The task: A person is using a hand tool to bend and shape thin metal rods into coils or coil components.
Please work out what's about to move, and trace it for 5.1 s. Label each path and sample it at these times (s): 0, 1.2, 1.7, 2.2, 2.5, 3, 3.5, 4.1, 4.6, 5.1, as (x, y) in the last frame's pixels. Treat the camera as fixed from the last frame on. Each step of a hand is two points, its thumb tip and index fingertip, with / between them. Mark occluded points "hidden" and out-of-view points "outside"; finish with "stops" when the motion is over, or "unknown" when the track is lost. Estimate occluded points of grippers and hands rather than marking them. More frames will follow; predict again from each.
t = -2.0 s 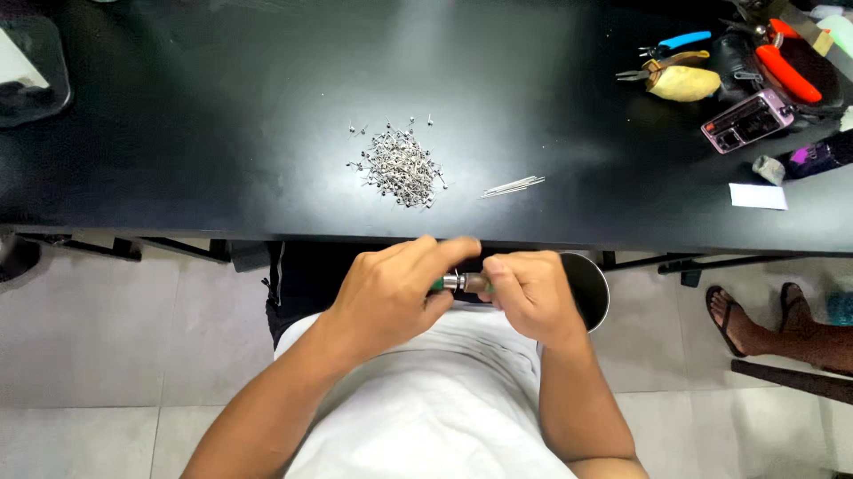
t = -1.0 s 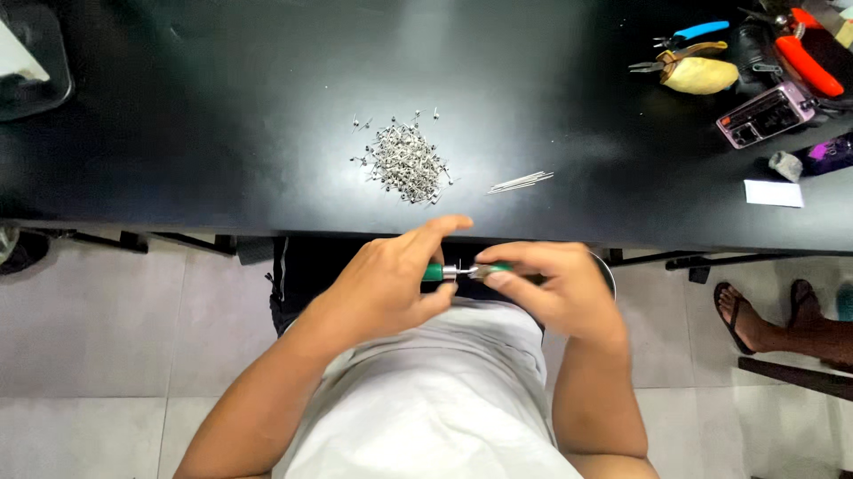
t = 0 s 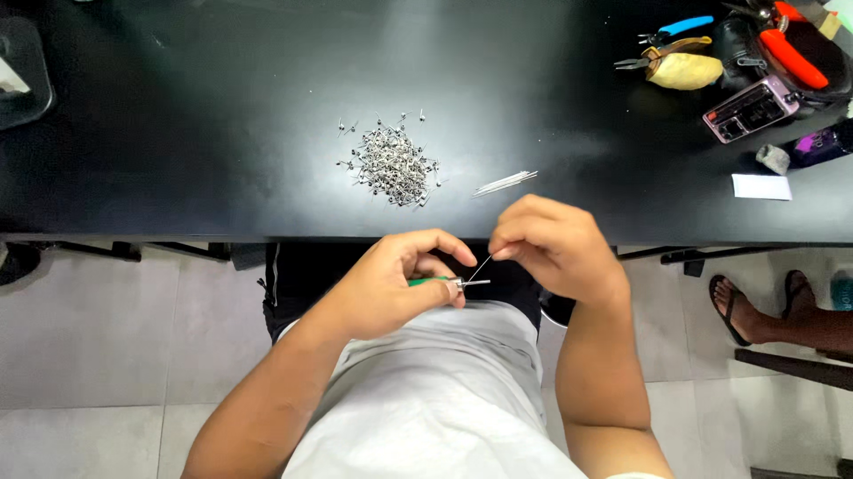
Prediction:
green-handled mandrel tool with thin metal pin: (437, 282) (434, 279) (435, 277) (444, 280) (436, 278) (403, 229) (404, 261) (439, 285) (429, 273) (428, 281)
green-handled winding tool with metal socket: hidden (477, 278) (477, 274) (474, 280) (471, 277) (562, 202) hidden hidden (510, 241) (467, 278)
thin metal rod: (478, 269) (456, 292) (455, 268) (458, 279) (455, 275) hidden hidden hidden hidden hidden
thin metal rod: hidden hidden hidden hidden hidden hidden (502, 182) (489, 267) (456, 240) (451, 271)
left hand: (453, 290)/(472, 265) (446, 289)/(451, 263) (437, 275)/(468, 236) (434, 282)/(461, 266) (431, 280)/(462, 253) (426, 234)/(421, 176) (433, 258)/(440, 238) (456, 293)/(476, 265) (442, 286)/(457, 258) (442, 291)/(449, 267)
right hand: (489, 248)/(494, 252) (482, 284)/(482, 278) (484, 268)/(480, 265) (483, 253)/(484, 295) (471, 263)/(475, 288) (542, 210)/(533, 180) (518, 168)/(519, 170) (498, 247)/(504, 251) (505, 253)/(490, 224) (476, 291)/(476, 303)

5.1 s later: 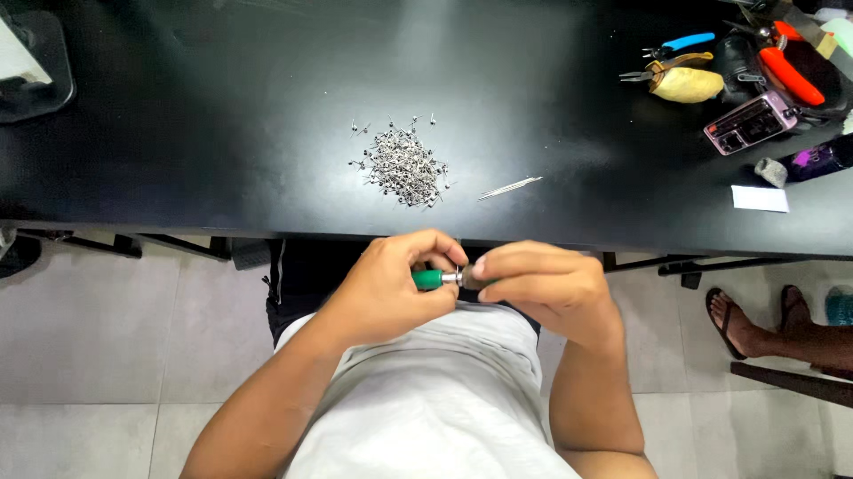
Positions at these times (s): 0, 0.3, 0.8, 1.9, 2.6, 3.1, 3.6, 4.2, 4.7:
green-handled mandrel tool with thin metal pin: (436, 279) (446, 275) (449, 276) (433, 259) (418, 263) (445, 291) (436, 271) (455, 281) (455, 279)
green-handled winding tool with metal socket: (475, 277) (485, 277) (478, 277) (510, 250) hidden hidden (503, 269) (490, 281) (487, 277)
thin metal rod: (458, 270) (466, 263) (463, 275) (452, 253) hidden hidden hidden hidden hidden
thin metal rod: hidden hidden hidden hidden (508, 188) (482, 275) (452, 246) (470, 274) (461, 288)
left hand: (449, 289)/(456, 266) (457, 292)/(461, 256) (435, 272)/(465, 257) (441, 284)/(457, 201) (446, 267)/(451, 235) (464, 302)/(485, 284) (451, 286)/(456, 260) (453, 286)/(470, 265) (439, 275)/(456, 276)
right hand: (483, 289)/(483, 301) (496, 250)/(494, 294) (492, 259)/(489, 299) (508, 258)/(499, 236) (525, 175)/(528, 183) (494, 252)/(493, 256) (498, 278)/(493, 264) (500, 253)/(504, 303) (491, 280)/(482, 270)

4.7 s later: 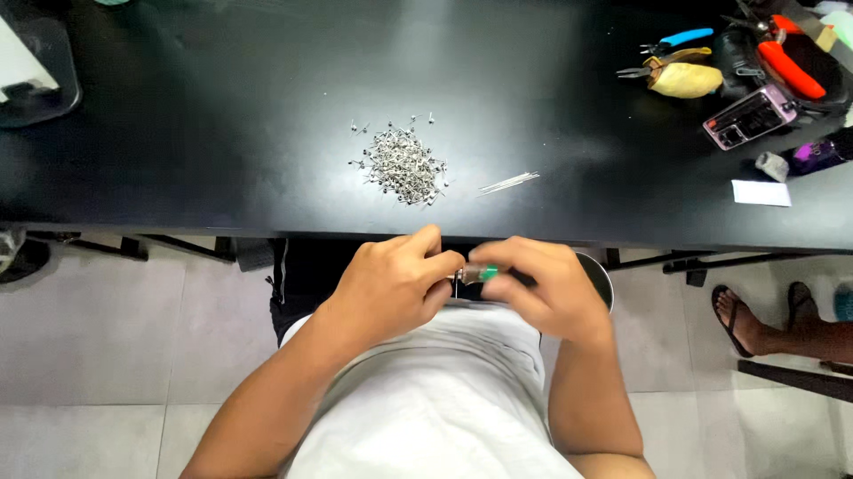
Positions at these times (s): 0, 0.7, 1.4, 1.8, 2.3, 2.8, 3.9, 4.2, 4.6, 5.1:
green-handled mandrel tool with thin metal pin: (450, 275) (444, 279) (372, 186) (434, 272) (440, 284) (436, 266) (453, 273) (444, 270) (445, 272) (392, 207)
green-handled winding tool with metal socket: (481, 273) (478, 281) (533, 181) (525, 202) (514, 231) (502, 264) (480, 271) (478, 271) (480, 275) (566, 188)
thin metal rod: hidden hidden hidden hidden (473, 274) (455, 245) (461, 272) (462, 268) (465, 272) hidden
left hand: (434, 272)/(451, 273) (437, 274)/(467, 241) (406, 186)/(388, 149) (459, 278)/(468, 254) (460, 294)/(481, 272) (450, 281)/(458, 248) (433, 264)/(457, 262) (436, 266)/(468, 249) (441, 271)/(468, 235) (419, 206)/(406, 150)
right hand: (485, 276)/(477, 266) (480, 254)/(491, 305) (528, 188)/(524, 173) (516, 199)/(523, 208) (483, 251)/(485, 253) (495, 273)/(494, 262) (493, 248)/(487, 283) (489, 253)/(481, 278) (486, 252)/(486, 293) (544, 190)/(537, 164)

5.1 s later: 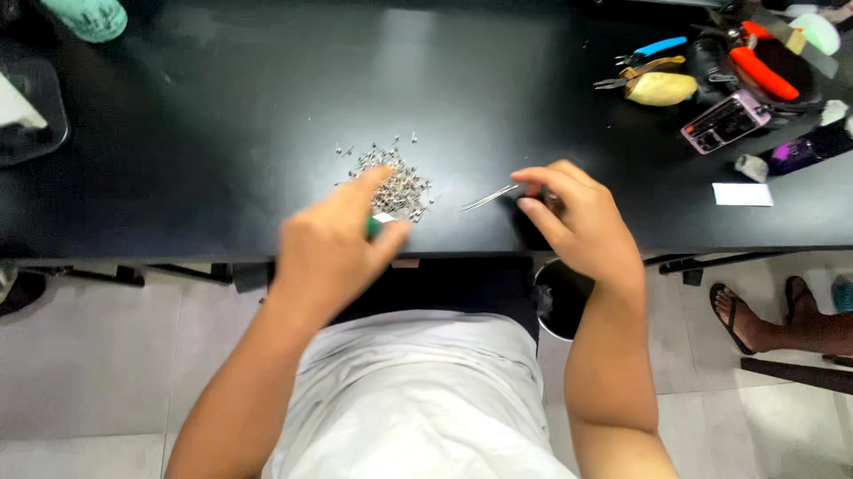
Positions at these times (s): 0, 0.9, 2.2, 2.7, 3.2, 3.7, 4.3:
green-handled mandrel tool with thin metal pin: (376, 226) (426, 301) (427, 292) (430, 294) (428, 290) (353, 219) (429, 292)
green-handled winding tool with metal socket: (546, 200) hidden (464, 289) (465, 291) (461, 290) hidden hidden
thin metal rod: hidden (462, 290) (443, 306) (449, 292) (445, 287) hidden hidden
thin metal rod: hidden hidden hidden hidden hidden (478, 199) (466, 278)
left hand: (403, 224)/(387, 170) (446, 307)/(469, 285) (427, 296)/(449, 277) (427, 295)/(456, 273) (429, 298)/(451, 240) (391, 211)/(372, 182) (451, 299)/(470, 271)
right hand: (526, 203)/(518, 177) (470, 268)/(473, 272) (464, 291)/(467, 302) (472, 267)/(481, 310) (462, 280)/(452, 290) (501, 186)/(501, 186) (475, 258)/(481, 259)

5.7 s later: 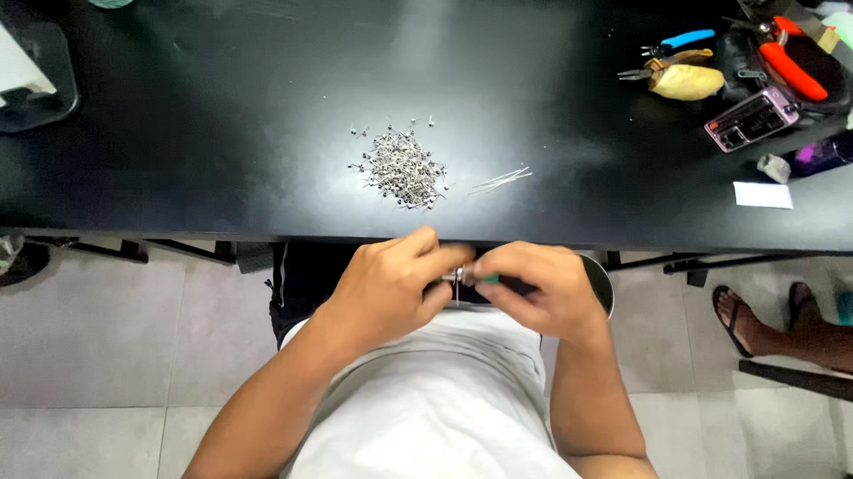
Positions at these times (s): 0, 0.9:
thin metal rod: (457, 290) (468, 277)
left hand: (440, 275)/(462, 265) (446, 276)/(475, 246)
right hand: (478, 283)/(476, 275) (491, 254)/(495, 303)

